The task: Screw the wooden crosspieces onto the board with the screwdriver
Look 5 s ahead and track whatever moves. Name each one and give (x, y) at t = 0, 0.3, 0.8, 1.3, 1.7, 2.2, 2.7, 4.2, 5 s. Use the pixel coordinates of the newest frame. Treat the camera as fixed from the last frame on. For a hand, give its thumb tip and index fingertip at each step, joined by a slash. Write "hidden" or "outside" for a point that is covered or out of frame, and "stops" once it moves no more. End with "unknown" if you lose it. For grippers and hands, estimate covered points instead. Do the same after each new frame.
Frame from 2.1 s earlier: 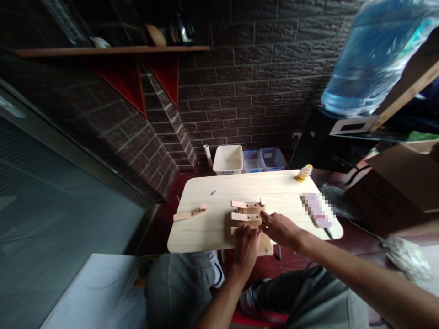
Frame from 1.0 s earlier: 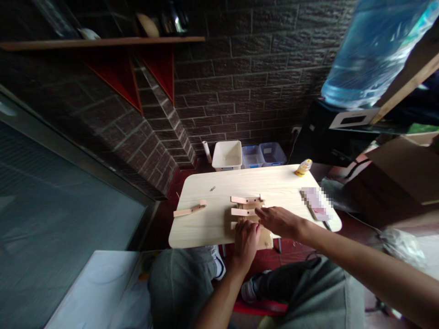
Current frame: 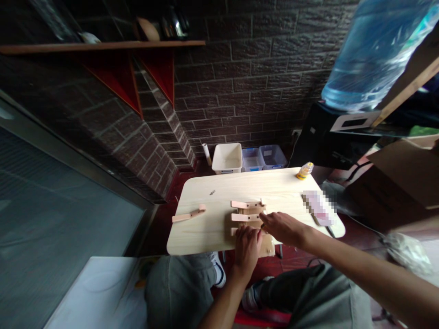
right hand: (267, 226)/(264, 225) (266, 224)/(267, 222) (265, 225)/(263, 220) (266, 226)/(260, 223) (263, 225)/(266, 220) (267, 225)/(262, 221) (266, 226)/(260, 216) stops

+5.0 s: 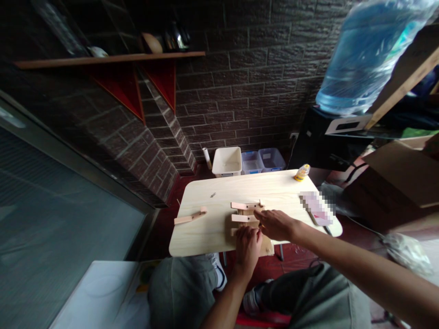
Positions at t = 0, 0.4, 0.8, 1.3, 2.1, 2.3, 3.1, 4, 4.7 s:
right hand: (263, 226)/(256, 215) (263, 223)/(260, 222) (263, 224)/(262, 217) (263, 223)/(261, 220) (262, 224)/(263, 220) (263, 227)/(262, 218) (264, 224)/(258, 218) stops

